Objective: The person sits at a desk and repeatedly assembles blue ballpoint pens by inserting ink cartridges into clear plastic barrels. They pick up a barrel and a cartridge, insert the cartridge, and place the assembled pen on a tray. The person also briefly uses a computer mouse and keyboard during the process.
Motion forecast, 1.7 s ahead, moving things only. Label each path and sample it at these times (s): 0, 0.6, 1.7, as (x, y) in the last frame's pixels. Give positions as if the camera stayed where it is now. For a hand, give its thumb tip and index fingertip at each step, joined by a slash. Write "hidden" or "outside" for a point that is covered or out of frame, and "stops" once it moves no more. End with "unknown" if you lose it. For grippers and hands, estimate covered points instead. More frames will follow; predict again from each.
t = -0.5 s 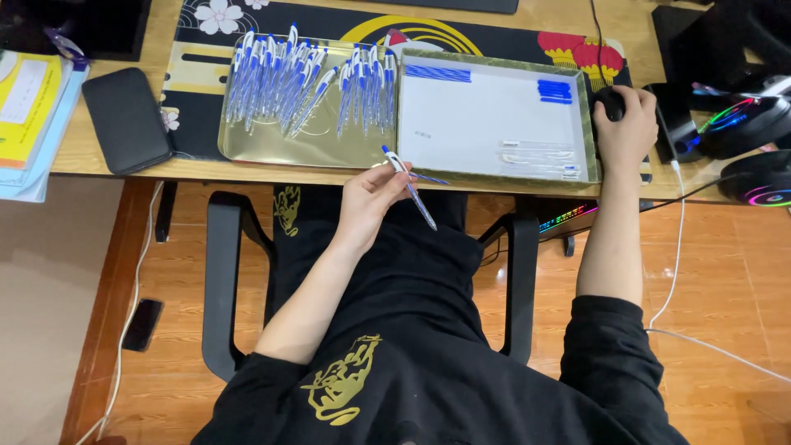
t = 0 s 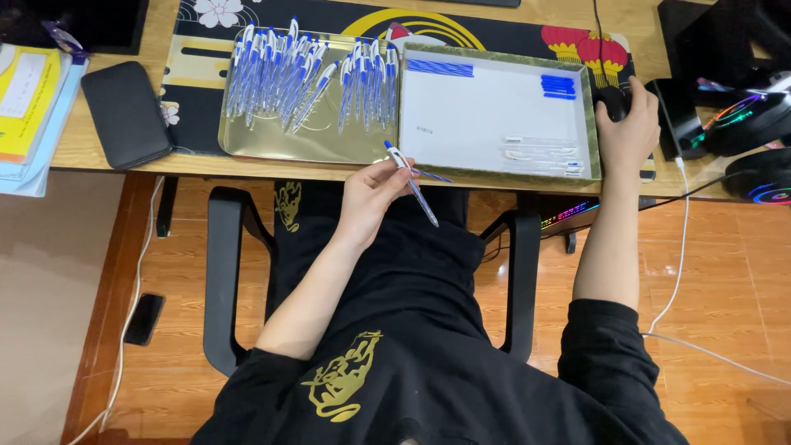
black computer mouse: (612, 105) (609, 114) (633, 119)
right hand: (602, 103)/(628, 79) (600, 116)/(619, 95) (625, 117)/(640, 108)

